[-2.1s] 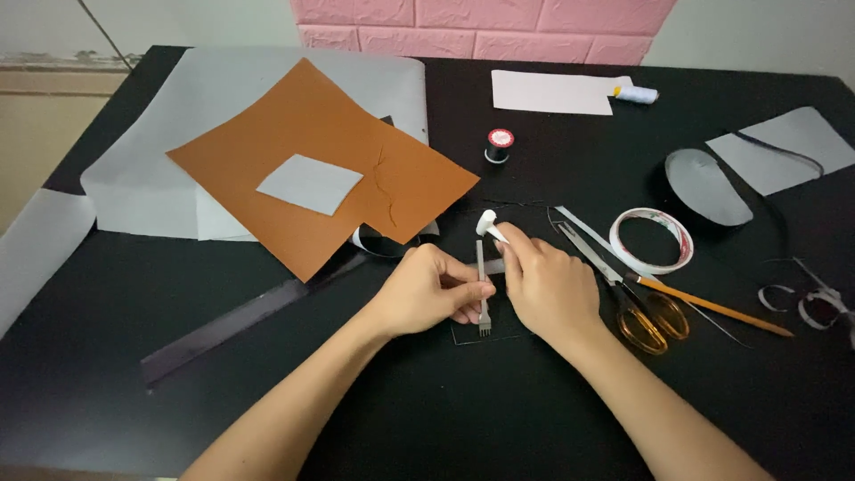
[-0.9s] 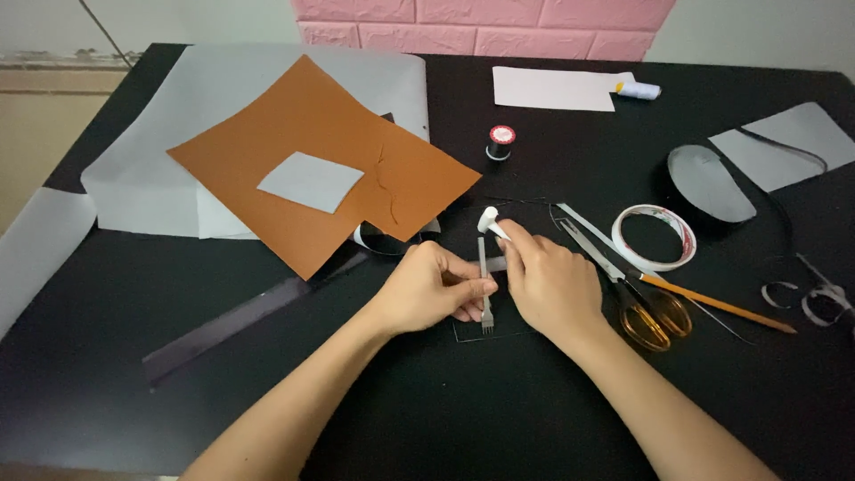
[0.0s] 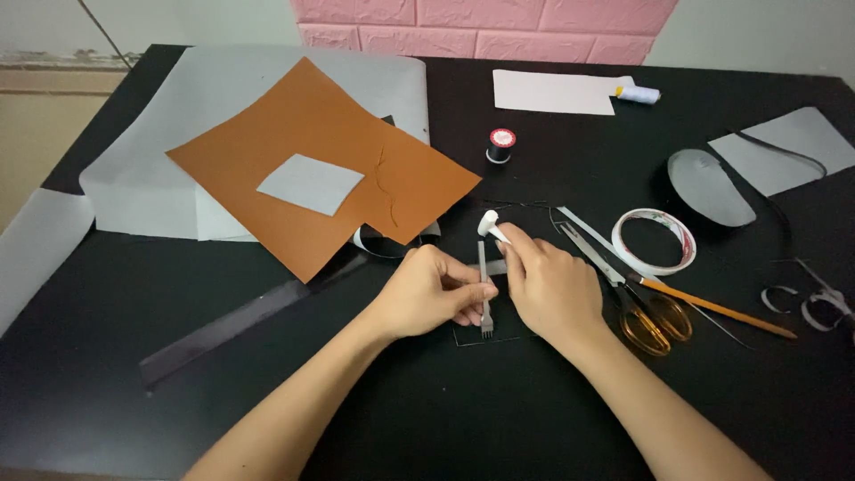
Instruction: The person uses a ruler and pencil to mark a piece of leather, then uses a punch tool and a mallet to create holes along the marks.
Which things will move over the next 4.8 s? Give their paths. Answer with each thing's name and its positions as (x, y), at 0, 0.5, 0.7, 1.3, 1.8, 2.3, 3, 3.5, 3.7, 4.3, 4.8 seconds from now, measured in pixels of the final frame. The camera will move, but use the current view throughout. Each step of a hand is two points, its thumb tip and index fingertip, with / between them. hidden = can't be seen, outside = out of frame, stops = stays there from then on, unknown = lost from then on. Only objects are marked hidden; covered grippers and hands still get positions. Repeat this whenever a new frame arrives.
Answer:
metal pronged punch tool: (484, 289) (483, 289) (483, 289) (505, 299) (501, 294) (504, 311) (511, 311) (511, 302) (490, 280) (494, 292) (496, 292)
small white mallet: (497, 232) (498, 232) (498, 232) (497, 232) (560, 224) (553, 264) (583, 233) (499, 240) stops
left hand: (493, 291)/(489, 310) (491, 290)/(492, 305) (490, 291)/(493, 298) (503, 319)/(504, 326) (508, 313)/(503, 325) (510, 329)/(510, 323) (513, 335)/(515, 323) (520, 322)/(486, 340) (508, 295)/(512, 290) (501, 294)/(501, 307) (504, 292)/(502, 310)
right hand: (507, 253)/(501, 230) (505, 253)/(500, 229) (506, 252)/(499, 229) (503, 252)/(501, 229) (591, 244)/(576, 215) (584, 299)/(573, 283) (616, 270)/(588, 228) (505, 267)/(504, 241) stops

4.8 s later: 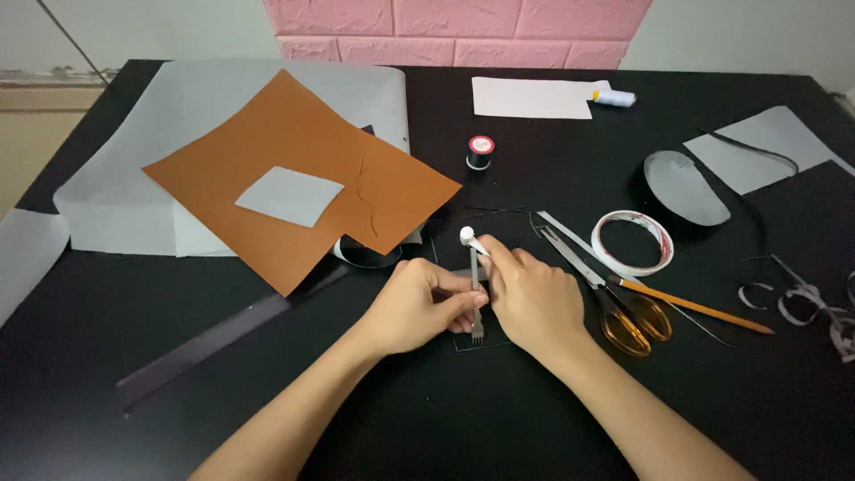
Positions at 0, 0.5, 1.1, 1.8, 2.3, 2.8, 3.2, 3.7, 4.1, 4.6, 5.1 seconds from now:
metal pronged punch tool: (476, 297) (477, 297) (487, 304) (493, 311) (490, 313) (489, 313) (478, 307) (457, 285) (467, 297) (468, 297) (474, 302)
small white mallet: (476, 243) (475, 244) (475, 242) (543, 242) (521, 267) (487, 236) (471, 245) stops
left hand: (483, 297)/(481, 315) (490, 298)/(484, 320) (488, 321)/(489, 324) (496, 339)/(499, 329) (493, 339)/(496, 332) (494, 333)/(505, 320) (487, 328)/(497, 311) (466, 277)/(476, 261) (476, 286)/(485, 268) (479, 286)/(486, 273) (486, 299)/(488, 310)
right hand: (487, 268)/(483, 240) (483, 265)/(484, 246) (484, 269)/(482, 241) (572, 279)/(548, 250) (555, 299)/(537, 286) (496, 256)/(487, 234) (475, 269)/(477, 250) (484, 274)/(482, 257) (490, 280)/(477, 248) stops

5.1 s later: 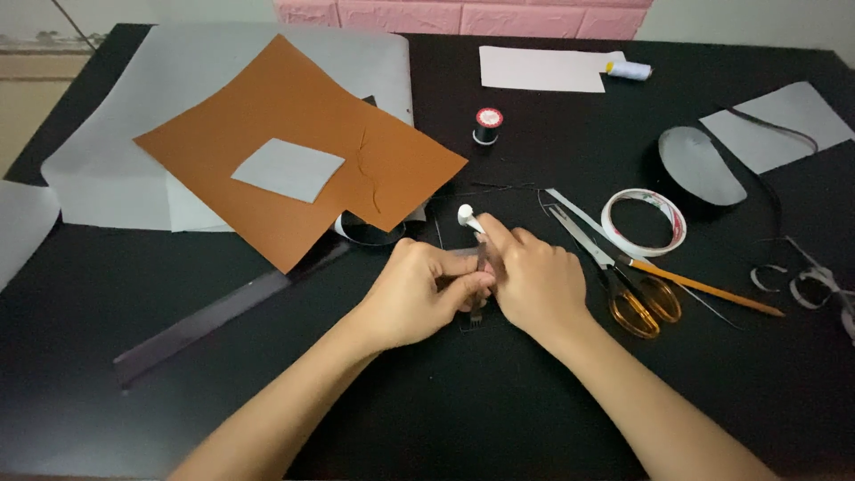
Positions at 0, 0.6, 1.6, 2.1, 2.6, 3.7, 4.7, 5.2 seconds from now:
metal pronged punch tool: (480, 282) (490, 283) (493, 290) (493, 291) (456, 263) (466, 279) (468, 283) (474, 286)
small white mallet: (473, 222) (556, 199) (540, 230) (503, 208) (465, 223) stops
left hand: (492, 278)/(493, 290) (499, 306)/(499, 308) (498, 314)/(502, 303) (503, 308)/(510, 301) (465, 256)/(477, 254) (476, 271)/(484, 256) (481, 279)/(491, 275) (488, 288)/(492, 293)
right hand: (492, 263)/(482, 223) (575, 227)/(552, 189) (580, 264)/(545, 238) (512, 226)/(503, 204) (477, 250)/(478, 231) (489, 255)/(473, 226) (475, 247)/(475, 228) (478, 250)/(473, 227)

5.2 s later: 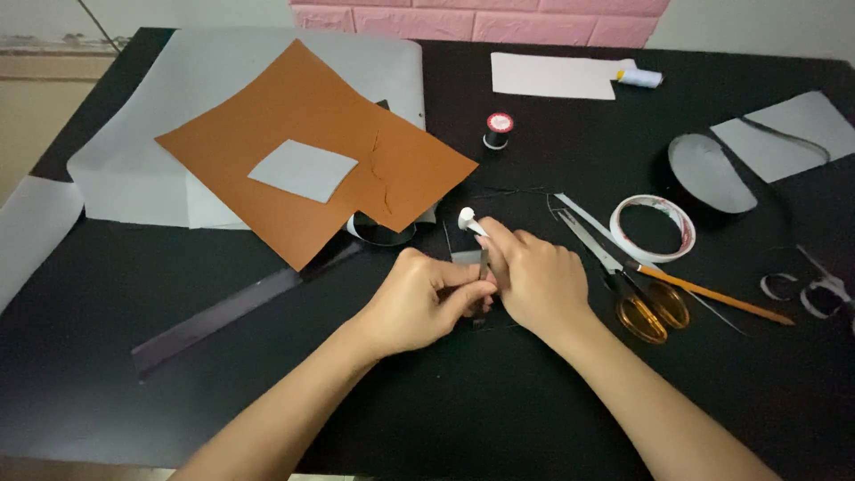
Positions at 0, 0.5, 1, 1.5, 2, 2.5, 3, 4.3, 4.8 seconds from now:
metal pronged punch tool: (481, 286) (495, 282) (499, 292) (498, 287) (486, 288) (408, 213) (449, 251) (523, 284) (523, 286)
small white mallet: (474, 226) (569, 214) (536, 243) (555, 205) (495, 227) (488, 285) (484, 278) (497, 249) (498, 249)
black leather piece with tape strip: (481, 258) (481, 258) (481, 258) (481, 258) (481, 258) (467, 306) (455, 319) (447, 304) (447, 304)
left hand: (495, 288)/(499, 293) (500, 303)/(497, 313) (501, 316)/(508, 295) (507, 308)/(514, 301) (491, 301)/(497, 303) (402, 197)/(419, 194) (456, 242)/(468, 241) (529, 286)/(535, 268) (530, 287)/(535, 271)
right hand: (485, 252)/(481, 230) (586, 254)/(575, 227) (563, 273)/(557, 279) (550, 252)/(538, 228) (478, 269)/(511, 250) (485, 283)/(502, 271) (498, 276)/(486, 243) (523, 285)/(532, 275) (517, 283)/(533, 279)

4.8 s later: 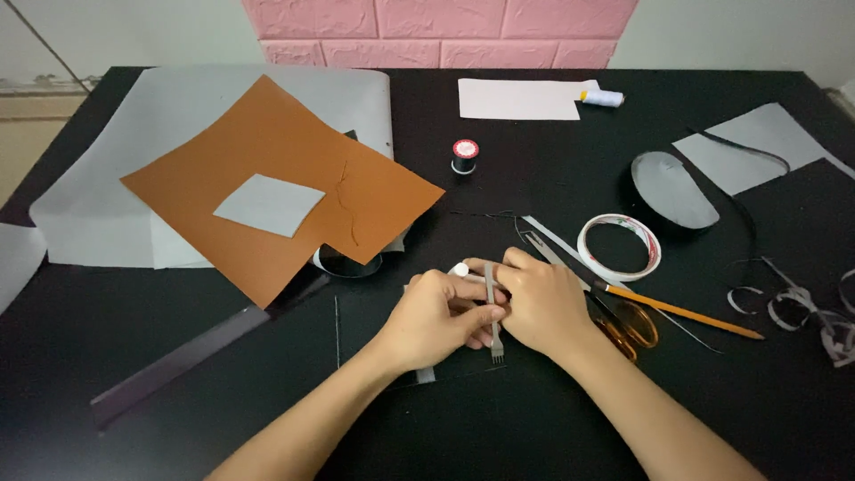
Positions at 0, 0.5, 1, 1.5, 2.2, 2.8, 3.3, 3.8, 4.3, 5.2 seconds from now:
metal pronged punch tool: (493, 313) (495, 313) (501, 318) (516, 328) (516, 336) (522, 333) (520, 331) (522, 334) (501, 343) (476, 317)
small white mallet: (469, 275) (468, 274) (472, 277) (508, 252) (543, 305) (574, 277) (564, 288) (559, 283) (468, 257) (462, 264)
left hand: (500, 313)/(505, 296) (501, 314)/(508, 295) (515, 319)/(513, 331) (517, 347)/(504, 360) (520, 354)/(522, 339) (520, 358)/(511, 357) (520, 355)/(519, 351) (521, 358)/(510, 359) (502, 359)/(504, 366) (494, 322)/(480, 342)
right hand: (488, 309)/(504, 303) (489, 312)/(500, 299) (484, 308)/(469, 266) (494, 264)/(504, 227) (575, 334)/(555, 311) (617, 308)/(581, 282) (612, 321)/(570, 289) (599, 311)/(564, 276) (466, 280)/(466, 254) (480, 314)/(470, 268)

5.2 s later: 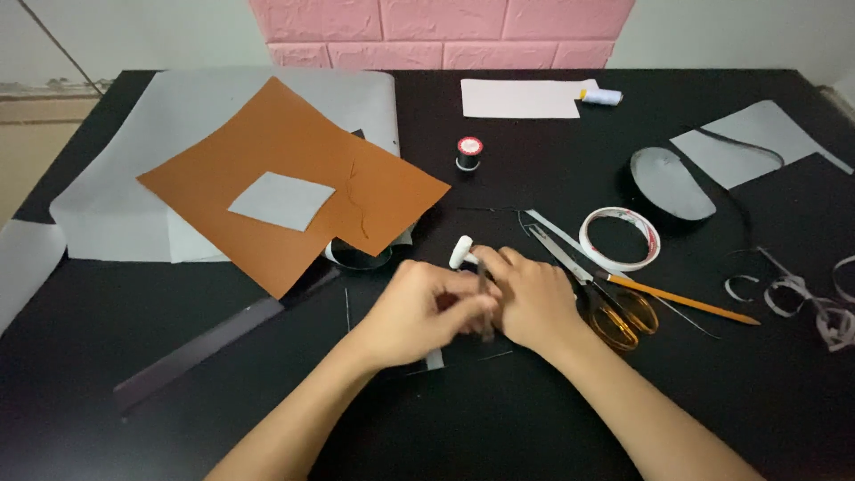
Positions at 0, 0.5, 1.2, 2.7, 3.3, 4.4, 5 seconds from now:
metal pronged punch tool: (485, 302) (492, 303) (494, 306) (495, 304) (499, 308) (516, 320) (522, 321)
small white mallet: (469, 257) (472, 255) (493, 249) (493, 248) (494, 248) (557, 276) (590, 255)
left hand: (502, 306)/(489, 325) (501, 308)/(509, 296) (502, 309)/(510, 310) (501, 304)/(510, 298) (509, 312)/(506, 327) (519, 345)/(523, 339) (519, 346)/(520, 342)
right hand: (486, 305)/(477, 261) (492, 311)/(478, 256) (499, 292)/(492, 244) (494, 283)/(492, 246) (492, 287)/(493, 244) (543, 288)/(547, 301) (583, 270)/(598, 291)

